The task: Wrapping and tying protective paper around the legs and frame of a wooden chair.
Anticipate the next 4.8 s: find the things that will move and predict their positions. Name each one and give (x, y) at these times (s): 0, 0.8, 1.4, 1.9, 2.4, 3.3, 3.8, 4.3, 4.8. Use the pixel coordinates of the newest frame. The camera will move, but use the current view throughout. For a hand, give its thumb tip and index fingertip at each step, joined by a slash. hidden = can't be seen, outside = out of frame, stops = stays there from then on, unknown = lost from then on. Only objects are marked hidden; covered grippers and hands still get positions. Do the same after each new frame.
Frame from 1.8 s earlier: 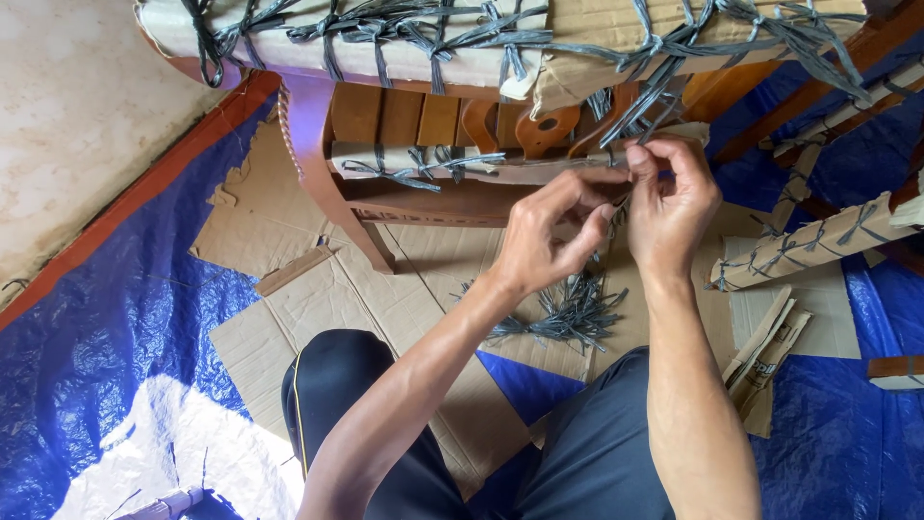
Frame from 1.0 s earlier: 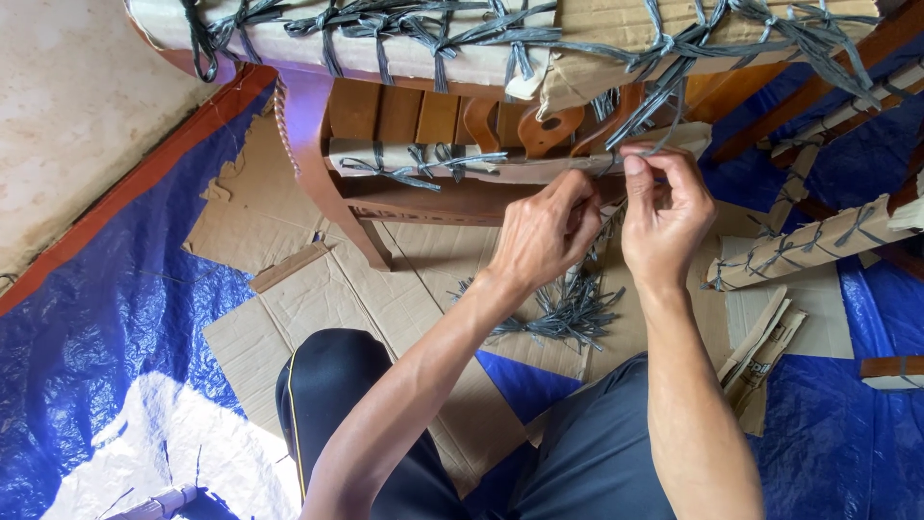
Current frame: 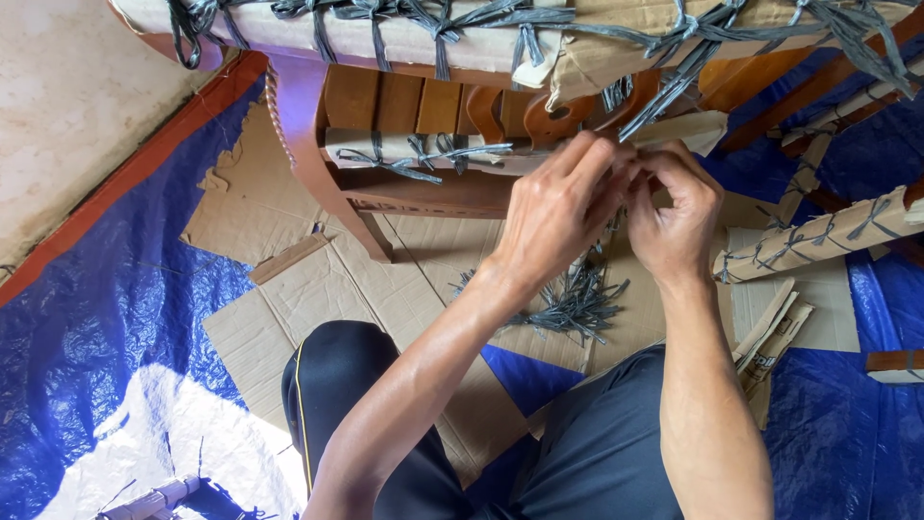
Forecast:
gray raffia strand: (632, 159) (627, 164) (628, 157) (629, 152) (650, 166) (625, 160) stops
left hand: (623, 180)/(613, 159) (604, 180)/(602, 156) (618, 180)/(618, 154) (616, 184)/(613, 157) (621, 178)/(644, 139) (617, 179)/(606, 153) stops
right hand: (633, 167)/(627, 154) (642, 169)/(645, 166) (641, 168)/(649, 161) (646, 151)/(652, 151) (649, 148)/(669, 159) (664, 160)/(672, 163) (655, 169)/(678, 160) stops

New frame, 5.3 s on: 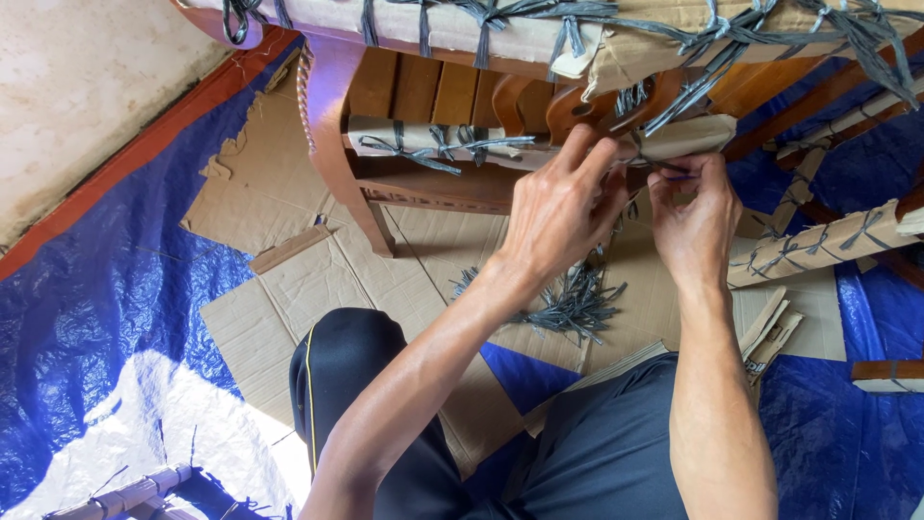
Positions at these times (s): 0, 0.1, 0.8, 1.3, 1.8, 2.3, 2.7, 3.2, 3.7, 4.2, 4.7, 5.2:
gray raffia strand: (642, 160) (636, 136) stops
bundle of gray raffia strands: (549, 309) (549, 309) (549, 309) (549, 309) (544, 315) (535, 326) (566, 283) (614, 216) (599, 207) (571, 214) (548, 223) (536, 225)
left hand: (618, 187)/(621, 156) (613, 194)/(617, 167) (520, 339)/(521, 319) (508, 350)/(511, 334) (506, 359)/(511, 343) (511, 336)/(511, 332) (510, 289)/(516, 264) (490, 259)/(497, 233) (486, 257)/(492, 237) stops
right hand: (652, 177)/(676, 166) (650, 182)/(674, 175) (599, 233)/(605, 235) (590, 237)/(599, 236) (585, 240)/(594, 240) (586, 242)/(596, 240) (610, 203)/(615, 206) (662, 172)/(650, 179) (659, 182)/(639, 186) (645, 188)/(637, 188) (644, 187)/(640, 184) (636, 188)/(635, 185)

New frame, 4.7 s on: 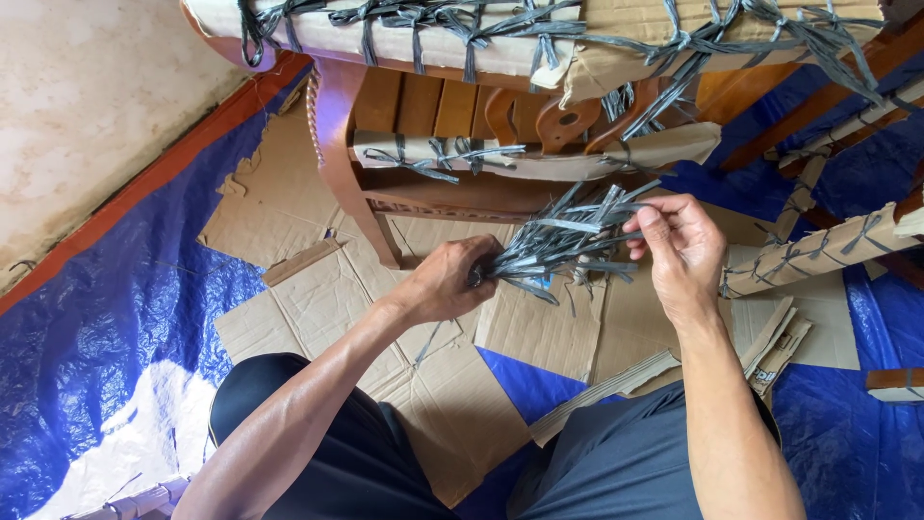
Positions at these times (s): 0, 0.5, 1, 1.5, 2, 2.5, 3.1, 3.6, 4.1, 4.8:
right hand: (642, 211)/(639, 208) (635, 212)/(634, 209) (632, 213)/(628, 199) (646, 207)/(634, 207) (653, 203)/(636, 204) (650, 203)/(640, 204) (621, 218)/(616, 216) (623, 219)/(618, 207) (634, 211)/(629, 212) (671, 203)/(658, 206)

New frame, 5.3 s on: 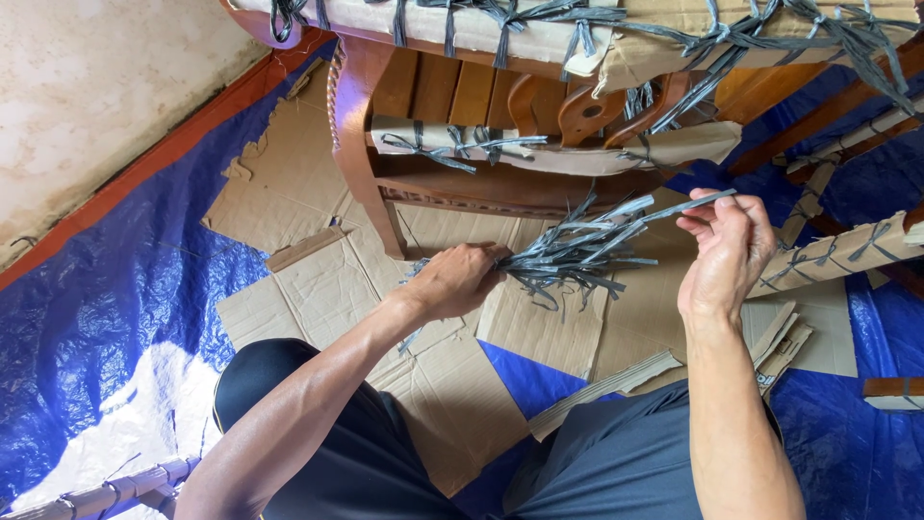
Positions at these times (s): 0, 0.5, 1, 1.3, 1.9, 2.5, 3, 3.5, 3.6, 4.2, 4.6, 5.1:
bundle of gray raffia strands: (531, 261) (522, 269) (507, 278) (488, 281) (487, 318) stops
gray raffia strand: (668, 212) (678, 218) (699, 228) (721, 228) (615, 239) (570, 218) (574, 211) (567, 220) stops
left hand: (504, 273)/(501, 266) (501, 276)/(501, 271) (498, 277)/(495, 280) (468, 277)/(481, 282) (555, 284)/(553, 237) (579, 232)/(577, 226) (542, 188)/(544, 183) (545, 194)/(533, 199) (557, 208)/(551, 201) (565, 222)/(560, 208) (561, 219)/(559, 210) (561, 226)/(556, 219)
right hand: (726, 199)/(715, 201) (763, 201)/(752, 203) (814, 207)/(806, 206) (863, 218)/(846, 215) (674, 216)/(662, 213) (585, 235)/(568, 227) (587, 233)/(579, 241) (576, 239)/(577, 239) stops

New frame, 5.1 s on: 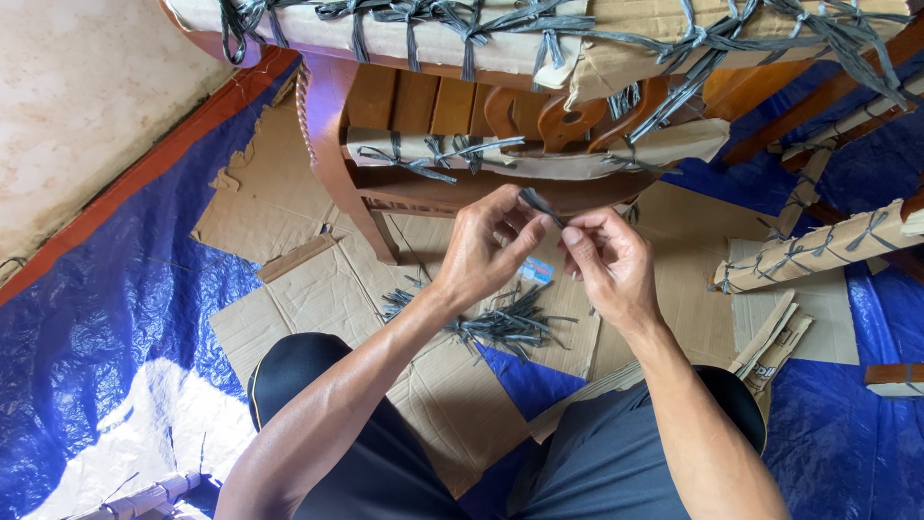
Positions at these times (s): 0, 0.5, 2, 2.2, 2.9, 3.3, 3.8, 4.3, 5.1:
gray raffia strand: (557, 220) (558, 224) (561, 236) (556, 241) (553, 248) stops

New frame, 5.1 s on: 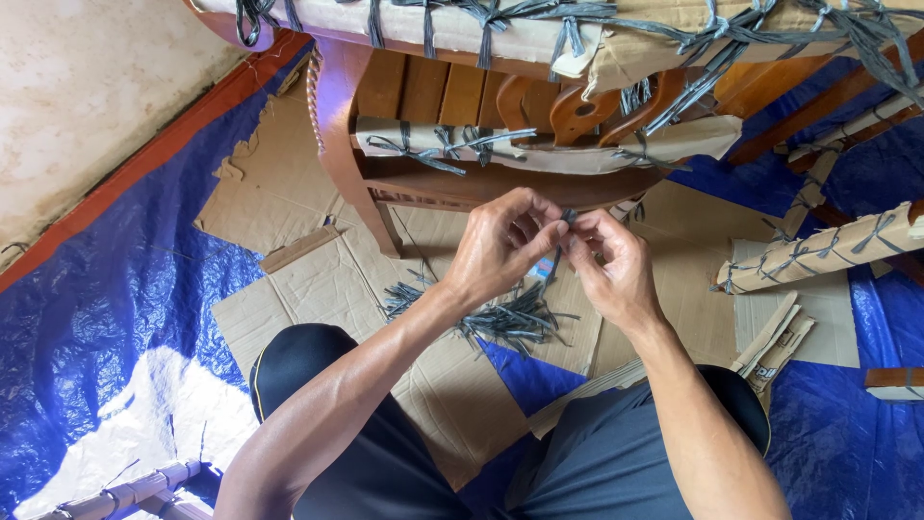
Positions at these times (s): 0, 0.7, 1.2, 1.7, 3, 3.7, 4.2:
gray raffia strand: (559, 251) (556, 249) (560, 248) (563, 248) (650, 220) (656, 174) (655, 180)
left hand: (561, 228)/(554, 219) (560, 224)/(548, 218) (556, 213)/(545, 209) (555, 211)/(544, 209) (557, 209)/(556, 197) (698, 205)/(678, 115) (706, 192)/(685, 111)
right hand: (564, 237)/(562, 233) (559, 246)/(553, 239) (561, 247)/(556, 244) (562, 246)/(557, 242) (671, 195)/(657, 200) (663, 175)/(642, 166) (684, 170)/(645, 153)

